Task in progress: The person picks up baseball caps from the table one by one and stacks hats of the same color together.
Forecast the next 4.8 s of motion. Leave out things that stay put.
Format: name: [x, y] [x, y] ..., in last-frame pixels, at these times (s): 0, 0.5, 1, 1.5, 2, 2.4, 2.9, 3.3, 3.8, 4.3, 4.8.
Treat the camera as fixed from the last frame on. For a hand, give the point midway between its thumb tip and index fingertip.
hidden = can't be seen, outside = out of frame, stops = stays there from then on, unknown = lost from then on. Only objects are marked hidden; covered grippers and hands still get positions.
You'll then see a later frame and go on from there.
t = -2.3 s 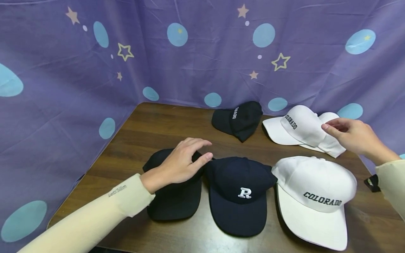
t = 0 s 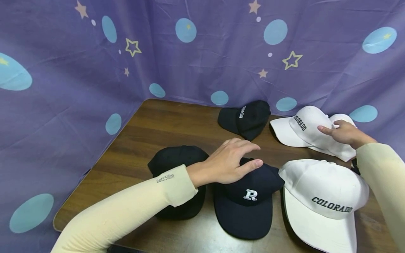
white Colorado cap: [306, 127] [313, 128] [322, 129] [341, 111] [348, 119] [354, 124] [352, 152] [350, 174] [337, 195] [330, 203] [327, 205]
left hand: [256, 156] [256, 157] [248, 154] [240, 151] [234, 151] [229, 150] [227, 149] stops

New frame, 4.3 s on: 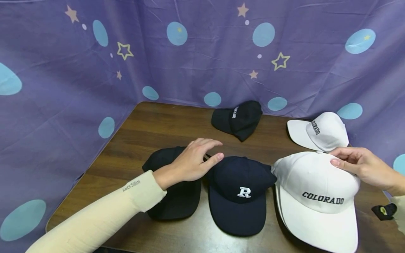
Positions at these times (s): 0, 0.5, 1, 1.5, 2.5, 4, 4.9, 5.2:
left hand: [218, 150] [219, 151] [217, 151] [218, 149] [234, 134] [255, 117] [252, 118] [248, 119]
right hand: [323, 162] [319, 161] [322, 157] [318, 153] [314, 149] [310, 146] stops

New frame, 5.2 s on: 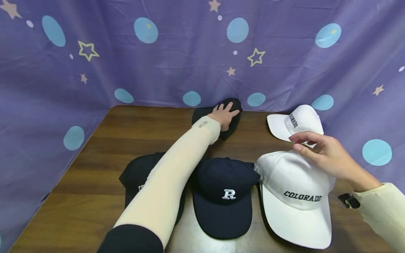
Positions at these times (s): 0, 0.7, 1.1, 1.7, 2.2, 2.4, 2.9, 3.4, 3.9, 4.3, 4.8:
black Colorado cap: [220, 117] [210, 121] [202, 137] [195, 140] [188, 133] [184, 130] [176, 125] [164, 110] [156, 119] [151, 130] [146, 150]
left hand: [228, 117] [219, 124] [221, 129] [204, 118] [181, 107] [177, 105] [171, 99] [154, 79] [149, 81] [143, 92] [140, 111]

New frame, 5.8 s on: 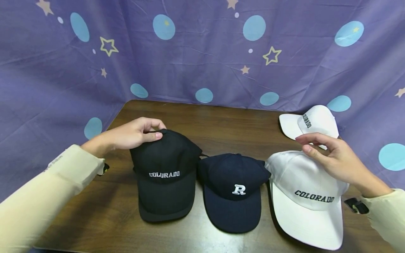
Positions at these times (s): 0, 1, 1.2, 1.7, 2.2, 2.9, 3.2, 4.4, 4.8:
left hand: [159, 137] [160, 146] [160, 142] [169, 142] [168, 136] [195, 135] [209, 141] [233, 153] [236, 154]
right hand: [295, 145] [294, 147] [294, 146] [296, 146] [305, 141] [314, 134] [317, 131] [325, 126] [331, 122]

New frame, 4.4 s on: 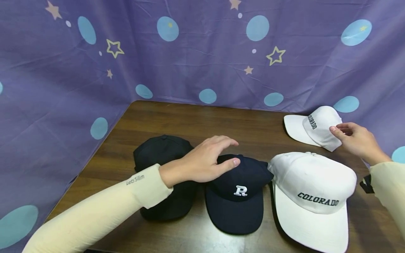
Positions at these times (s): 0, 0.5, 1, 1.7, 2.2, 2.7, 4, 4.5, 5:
white Colorado cap: [316, 127] [316, 127] [320, 129] [326, 132] [341, 124] [347, 114] hidden hidden hidden
left hand: [234, 153] [236, 155] [235, 156] [229, 152] [227, 150] [226, 149] [233, 151] [236, 149] [236, 148]
right hand: [331, 128] [338, 124] unknown

